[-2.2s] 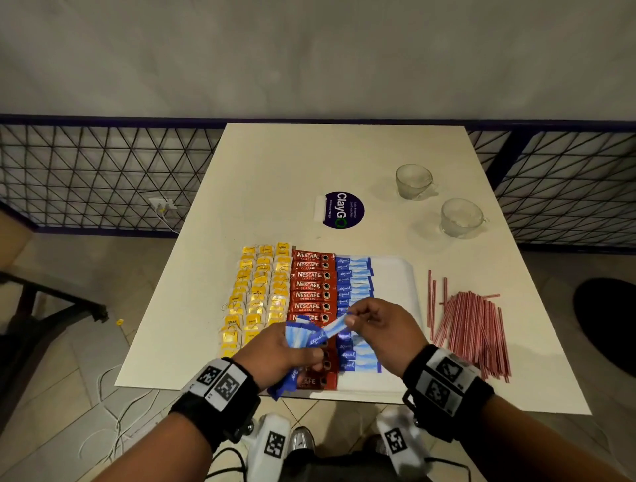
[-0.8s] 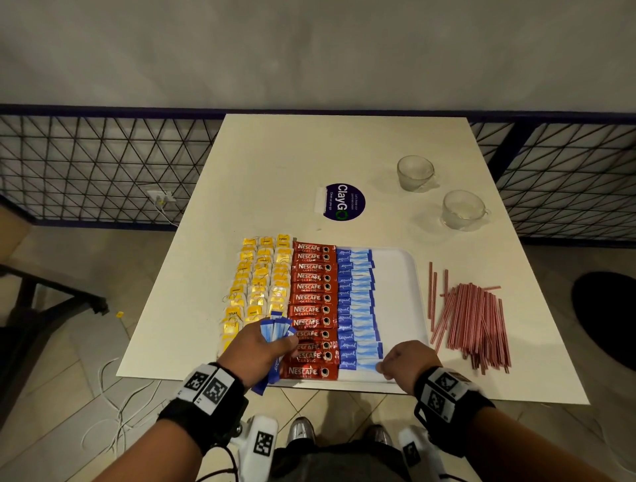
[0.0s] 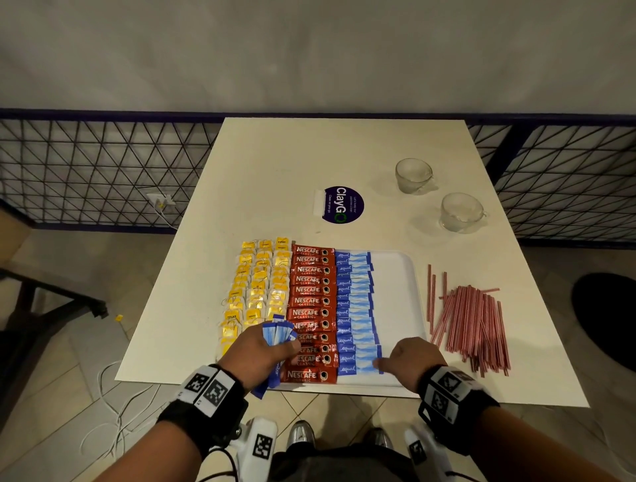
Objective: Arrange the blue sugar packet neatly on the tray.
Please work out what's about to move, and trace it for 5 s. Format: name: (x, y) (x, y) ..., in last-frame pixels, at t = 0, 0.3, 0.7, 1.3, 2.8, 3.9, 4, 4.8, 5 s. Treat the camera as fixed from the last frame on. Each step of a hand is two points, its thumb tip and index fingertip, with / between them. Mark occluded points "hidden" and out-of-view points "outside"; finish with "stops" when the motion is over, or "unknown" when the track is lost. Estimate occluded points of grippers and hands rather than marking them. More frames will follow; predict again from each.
bunch of blue sugar packets: (276, 338) (317, 352) (302, 336) (293, 334) (281, 341) (277, 298) (266, 289) (281, 265) (282, 268)
blue sugar packet: hidden (323, 339) (341, 324) (343, 330) (361, 379) (345, 377) (345, 377) hidden hidden
blue sugar packet: hidden hidden hidden hidden hidden (306, 300) (297, 296) (358, 251) (355, 253)
left hand: (296, 343)/(293, 349) (334, 370)/(331, 365) (323, 342)/(325, 350) (310, 320)/(315, 330) (300, 346)/(297, 342) (300, 325)/(293, 302) (289, 309)/(283, 297) (298, 269)/(294, 266) (299, 274)/(294, 271)
right hand: (373, 357)/(396, 374) (329, 327)/(325, 332) (352, 312)/(353, 321) (367, 326)/(364, 326) (380, 374)/(385, 373) (302, 294)/(304, 306) (314, 285)/(311, 294) (377, 254)/(376, 248) (371, 257)/(371, 252)

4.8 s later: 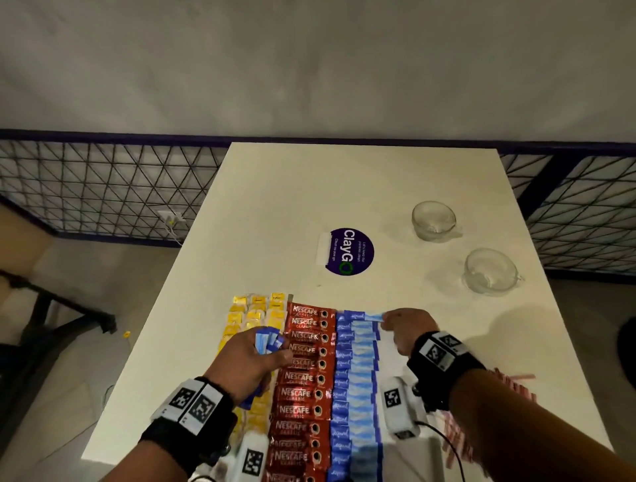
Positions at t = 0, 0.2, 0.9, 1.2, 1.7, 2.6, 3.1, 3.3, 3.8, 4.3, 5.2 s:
bunch of blue sugar packets: (267, 343) (268, 347) (257, 362) (258, 360) (298, 337) (284, 325) (289, 317) (278, 322) (256, 340) (252, 344) (301, 345)
blue sugar packet: hidden hidden hidden hidden hidden (323, 315) (330, 314) (358, 320) (358, 328) (356, 328) hidden
left hand: (287, 350)/(283, 344) (288, 355)/(283, 351) (278, 369)/(272, 365) (279, 368)/(273, 364) (324, 366)/(309, 344) (312, 322)/(315, 338) (314, 312)/(310, 324) (303, 316)/(301, 332) (277, 334)/(278, 345) (273, 340)/(275, 349) (325, 360)/(313, 355)
right hand: (385, 321)/(383, 317) (377, 324)/(377, 321) (368, 314)/(375, 325) (370, 313)/(375, 327) (297, 346)/(312, 348) (348, 314)/(352, 316) (355, 314)/(358, 318) (385, 329)/(383, 328) (380, 337)/(377, 336) (373, 322)/(378, 336) (298, 337)/(304, 338)

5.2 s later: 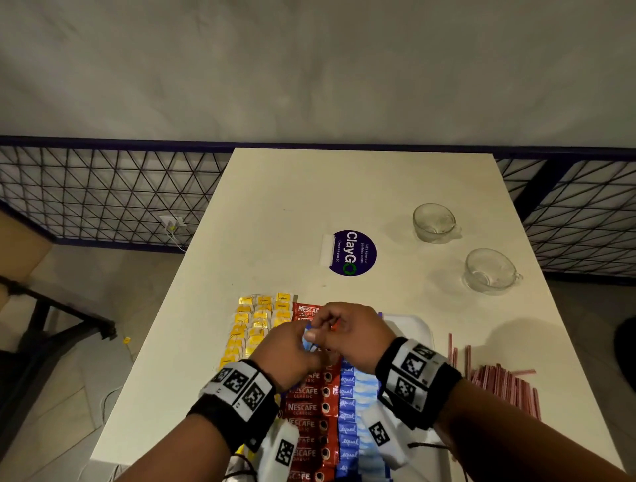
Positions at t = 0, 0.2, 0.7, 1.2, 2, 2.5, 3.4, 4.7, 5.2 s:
bunch of blue sugar packets: (309, 341) (305, 335) (290, 315) (290, 318) (278, 331) (276, 335) (308, 338) (279, 316) (207, 354)
blue sugar packet: hidden (319, 331) (334, 318) (363, 316) (360, 334) (361, 336) hidden hidden hidden
blue sugar packet: hidden hidden hidden hidden hidden hidden (314, 333) (351, 313) (365, 345)
left hand: (333, 355)/(322, 351) (335, 347)/(313, 345) (311, 311)/(307, 324) (307, 318)/(305, 324) (293, 331)/(293, 336) (290, 334)/(290, 338) (337, 352)/(324, 332) (296, 316)/(297, 315) (217, 353)/(215, 370)
right hand: (307, 333)/(313, 333) (327, 312)/(334, 318) (354, 312)/(354, 316) (385, 314)/(385, 317) (382, 340)/(385, 341) (386, 344)/(387, 346) (313, 333)/(318, 344) (373, 314)/(374, 313) (391, 348)/(391, 350)

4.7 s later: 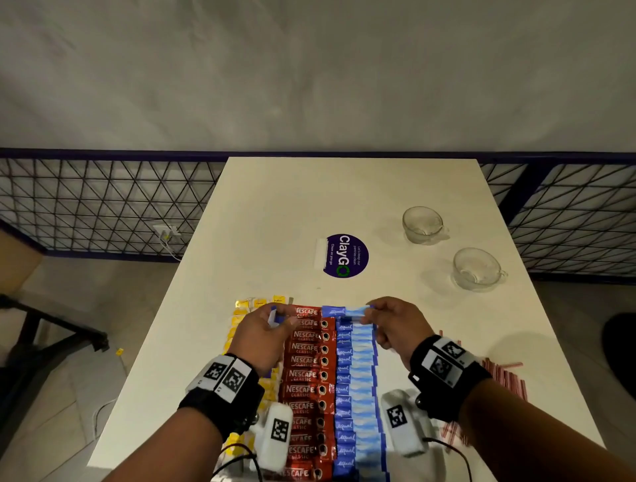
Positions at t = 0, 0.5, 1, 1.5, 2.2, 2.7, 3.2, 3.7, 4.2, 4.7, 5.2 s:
bunch of blue sugar packets: (275, 317) (205, 358) (204, 358) (204, 358) (297, 329) (286, 319) (287, 314) (211, 347) (211, 352) (206, 345) hidden
blue sugar packet: (345, 312) (360, 344) (356, 346) (356, 346) hidden hidden hidden hidden hidden hidden hidden
blue sugar packet: hidden hidden hidden hidden (303, 329) (321, 317) (326, 321) (357, 353) (356, 352) (356, 351) hidden
left hand: (292, 316)/(293, 315) (214, 357)/(212, 375) (216, 356)/(215, 371) (217, 356)/(215, 372) (291, 286)/(318, 304) (307, 323)/(301, 323) (303, 317)/(303, 314) (224, 345)/(217, 358) (225, 351)/(218, 361) (218, 340)/(214, 357) (300, 340)/(297, 346)
right hand: (366, 313)/(367, 312) (385, 346)/(384, 348) (375, 346)/(378, 347) (375, 344)/(376, 350) (300, 319)/(308, 330) (333, 308)/(333, 318) (342, 316)/(346, 316) (380, 357)/(383, 355) (375, 353)/(380, 356) (379, 331)/(386, 344) (318, 317)/(320, 324)

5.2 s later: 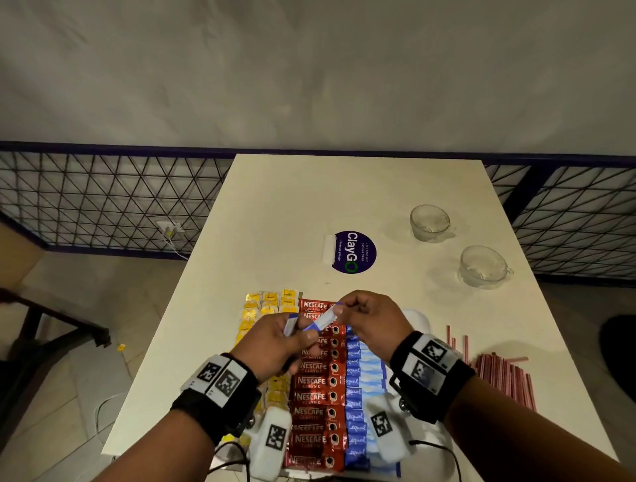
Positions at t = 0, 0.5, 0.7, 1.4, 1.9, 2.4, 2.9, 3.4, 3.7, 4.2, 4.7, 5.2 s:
blue sugar packet: (323, 320) (308, 336) (308, 332) (362, 333) (369, 355) (365, 354) (366, 353) (366, 353) (368, 353) hidden hidden hidden
blue sugar packet: (290, 325) (262, 334) (261, 336) (257, 324) (207, 364) (205, 365) (205, 366) (204, 366) (210, 356) (345, 337) (360, 335) (369, 364)
left hand: (315, 330)/(312, 335) (288, 332)/(295, 330) (287, 335)/(296, 332) (281, 324)/(283, 331) (227, 365)/(225, 371) (225, 363)/(223, 373) (224, 364)/(222, 375) (223, 363)/(221, 374) (232, 349)/(229, 355) (346, 339)/(354, 322) (310, 324)/(312, 328) (226, 373)/(223, 375)
right hand: (332, 308)/(335, 314) (328, 335)/(329, 338) (344, 321)/(342, 330) (389, 334)/(389, 334) (397, 360)/(393, 359) (385, 350)/(386, 355) (391, 348)/(387, 352) (387, 347)/(385, 351) (396, 327)/(400, 345) (359, 321)/(361, 333) (383, 330)/(385, 338) (396, 370)/(392, 369)

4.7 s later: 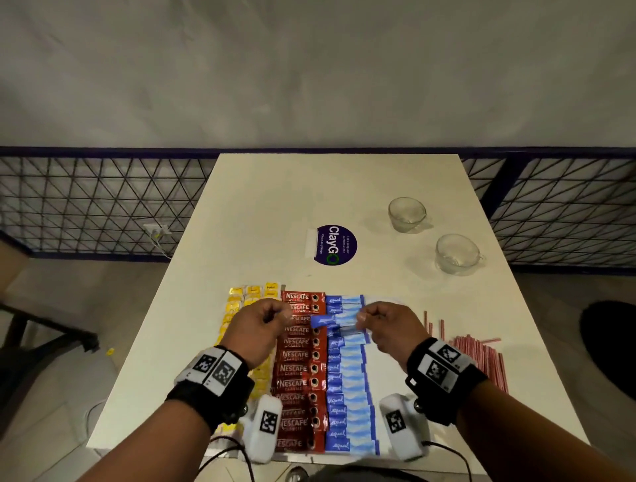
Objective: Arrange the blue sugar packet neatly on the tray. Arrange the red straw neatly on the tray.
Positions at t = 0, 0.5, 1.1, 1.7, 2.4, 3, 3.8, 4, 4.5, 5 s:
blue sugar packet: (335, 321) (347, 350) (346, 349) (345, 348) (345, 349) hidden hidden hidden hidden hidden
bunch of red straws: (467, 352) (467, 352) (467, 352) (467, 352) (467, 352) (467, 352) (463, 348) (456, 343) (455, 346) (486, 286)
left hand: (287, 313)/(289, 316) (209, 366)/(206, 369) (209, 366)/(205, 370) (210, 368)/(206, 370) (198, 360)/(195, 368) (397, 341)/(384, 344) (457, 366)/(447, 364) (454, 357)/(447, 358) (462, 341)/(453, 347) (509, 271)/(509, 277)
right hand: (358, 315)/(359, 322) (373, 355)/(370, 354) (360, 345)/(372, 350) (360, 344)/(367, 345) (361, 328)/(371, 333) (496, 358)/(513, 369) (491, 371)/(497, 381) (491, 371)/(494, 375) (497, 332)/(496, 326) (510, 260)/(461, 281)

